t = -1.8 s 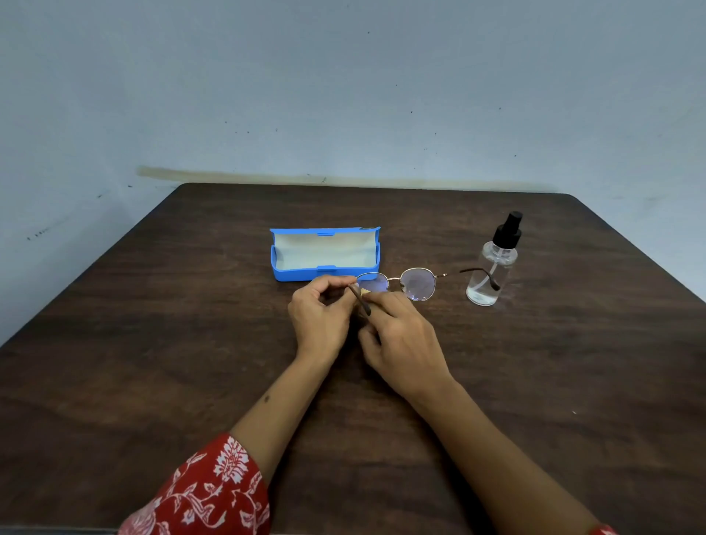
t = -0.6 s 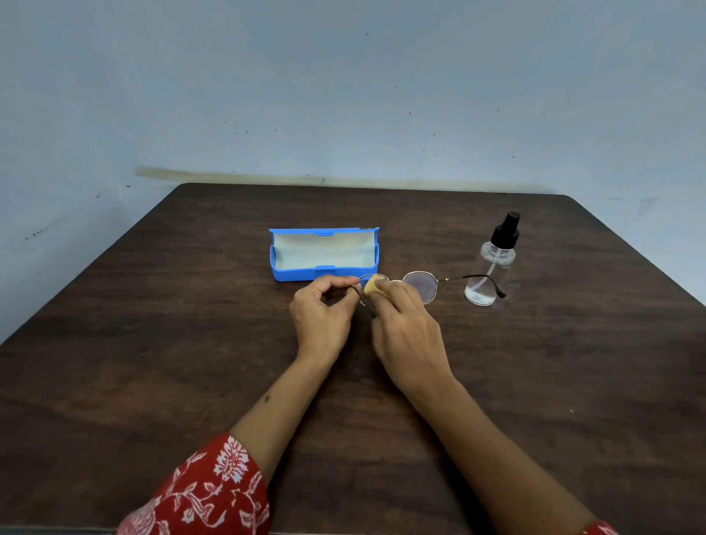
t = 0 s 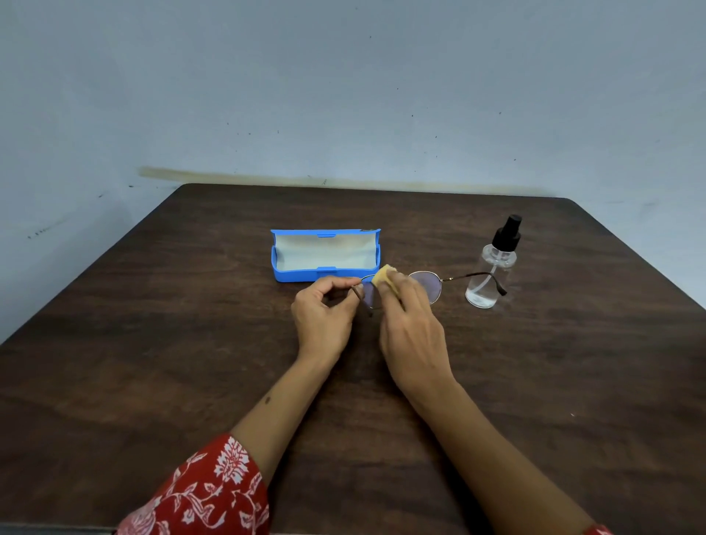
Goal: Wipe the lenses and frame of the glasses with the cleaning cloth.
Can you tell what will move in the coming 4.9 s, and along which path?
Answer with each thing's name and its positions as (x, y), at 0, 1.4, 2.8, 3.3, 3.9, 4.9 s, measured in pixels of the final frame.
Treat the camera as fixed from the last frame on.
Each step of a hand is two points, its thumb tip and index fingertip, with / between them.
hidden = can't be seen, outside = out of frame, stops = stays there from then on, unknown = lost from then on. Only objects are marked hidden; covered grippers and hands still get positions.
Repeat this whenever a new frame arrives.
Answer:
yellow cleaning cloth: (383, 277) (381, 275) (378, 277) (371, 290) (378, 275) (373, 287)
right hand: (390, 304)/(380, 287) (391, 301)/(381, 283) (386, 298)/(377, 283) (382, 307)/(372, 294) (384, 290)/(378, 281) (385, 299)/(375, 293)

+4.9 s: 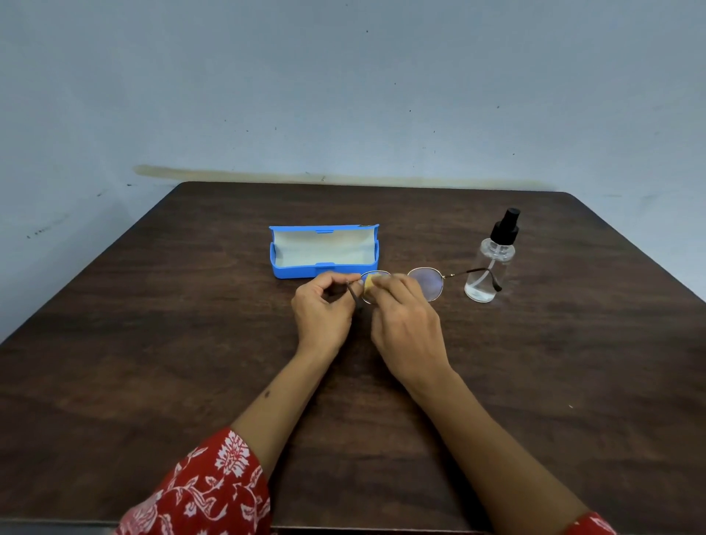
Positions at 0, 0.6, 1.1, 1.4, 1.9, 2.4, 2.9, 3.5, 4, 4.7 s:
metal-framed glasses: (400, 279) (401, 280) (400, 279) (400, 280) (400, 279) (391, 276) (390, 270) (390, 271) (384, 273) (378, 267)
yellow cleaning cloth: (372, 282) (368, 285) (369, 285) (365, 288) (369, 281) (363, 299) (429, 283) (428, 283) (431, 290) (403, 271)
left hand: (361, 282)/(360, 275) (362, 283)/(360, 276) (362, 283)/(361, 275) (362, 282)/(361, 275) (362, 281)/(360, 274) (351, 279)/(351, 274) (349, 276)/(347, 269) (351, 275)/(347, 270) (343, 276)/(341, 275) (343, 274)/(339, 272)
right hand: (384, 293)/(373, 287) (382, 300)/(370, 290) (383, 297)/(372, 290) (378, 301)/(366, 295) (379, 296)/(369, 287) (375, 312)/(363, 308) (439, 298)/(429, 275) (443, 304)/(433, 274) (429, 299)/(425, 271) (412, 284)/(409, 264)

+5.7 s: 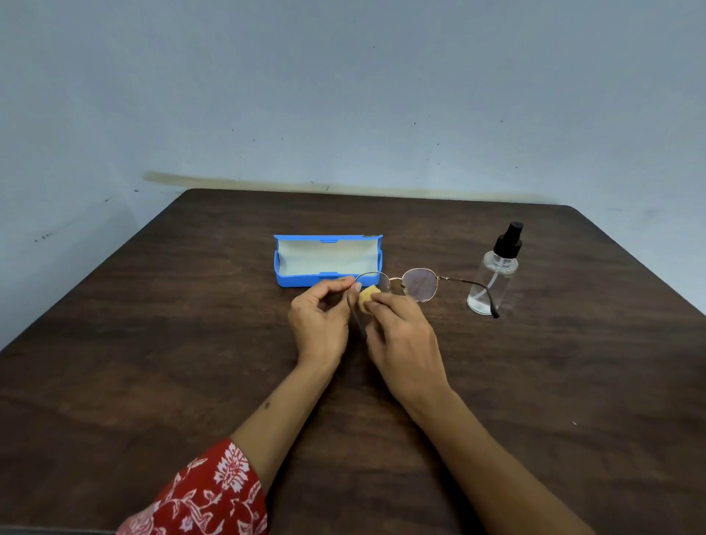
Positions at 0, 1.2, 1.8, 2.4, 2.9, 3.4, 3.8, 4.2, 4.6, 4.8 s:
yellow cleaning cloth: (368, 298) (374, 279) (369, 297) (370, 281) (372, 280) (368, 290) (367, 291) (365, 296) (366, 293) (371, 288)
right hand: (375, 317)/(369, 300) (375, 313)/(377, 287) (366, 336)/(369, 307) (373, 311)/(374, 286) (373, 300)/(371, 285) (373, 313)/(365, 294) (372, 310)/(364, 298) stops

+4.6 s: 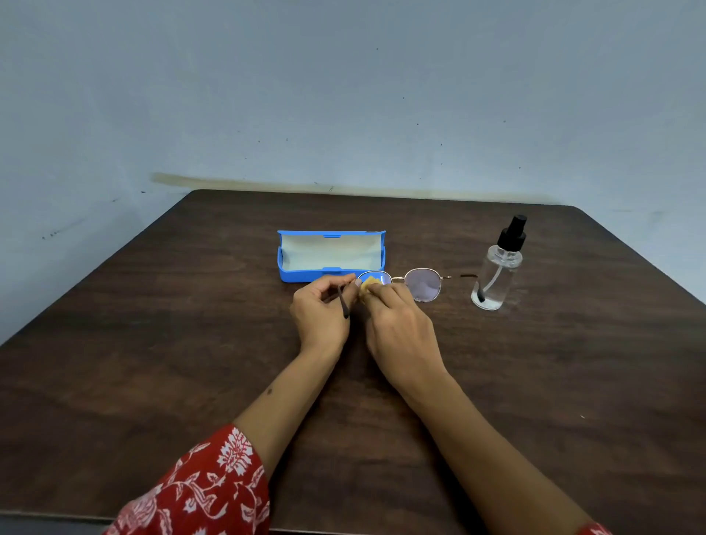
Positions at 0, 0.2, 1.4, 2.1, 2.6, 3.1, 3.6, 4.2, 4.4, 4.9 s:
yellow cleaning cloth: (368, 287) (373, 282) (374, 280) (373, 280) (411, 279) (414, 280) (414, 281) (416, 281) (406, 286) (421, 282)
right hand: (375, 309)/(367, 298) (378, 307)/(370, 296) (375, 305)/(370, 295) (375, 303)/(371, 292) (415, 298)/(412, 283) (416, 307)/(410, 293) (417, 309)/(411, 294) (419, 307)/(413, 291) (412, 309)/(406, 293) (427, 303)/(421, 287)

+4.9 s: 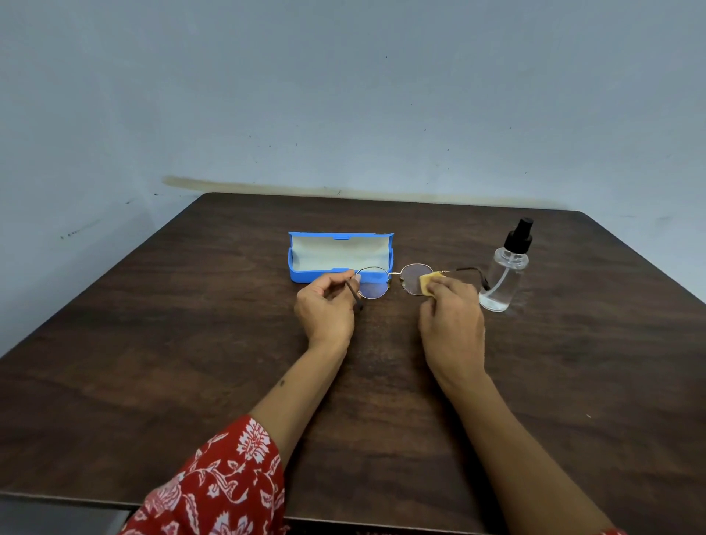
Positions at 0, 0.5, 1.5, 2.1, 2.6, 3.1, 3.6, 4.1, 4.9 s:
yellow cleaning cloth: (429, 282) (416, 286) (429, 284) (426, 285) (409, 292) (426, 290) (417, 290) (421, 290) (422, 289)
right hand: (435, 303)/(429, 287) (422, 308)/(415, 294) (437, 299)/(430, 290) (434, 301)/(426, 295) (420, 305)/(413, 300) (435, 303)/(426, 296) (428, 305)/(420, 301) (431, 305)/(420, 297) (432, 302)/(425, 298)

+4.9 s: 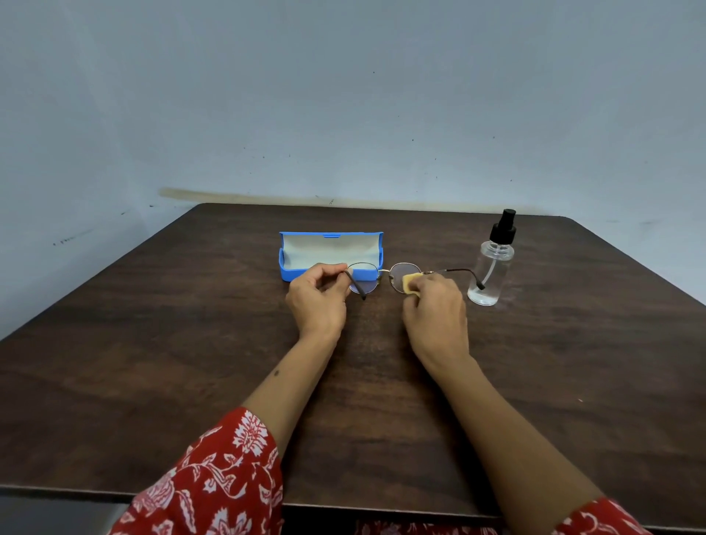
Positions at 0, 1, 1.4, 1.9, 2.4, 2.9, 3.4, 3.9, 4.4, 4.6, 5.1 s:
right hand: (421, 296)/(414, 293) (419, 291)/(411, 282) (427, 288)/(421, 279) (412, 291)/(406, 281) (425, 291)/(418, 284) (415, 292)/(408, 284) (425, 291)/(420, 286) (416, 292)/(408, 283) (421, 288)/(414, 280) (424, 289)/(417, 281) (414, 293)/(407, 290)

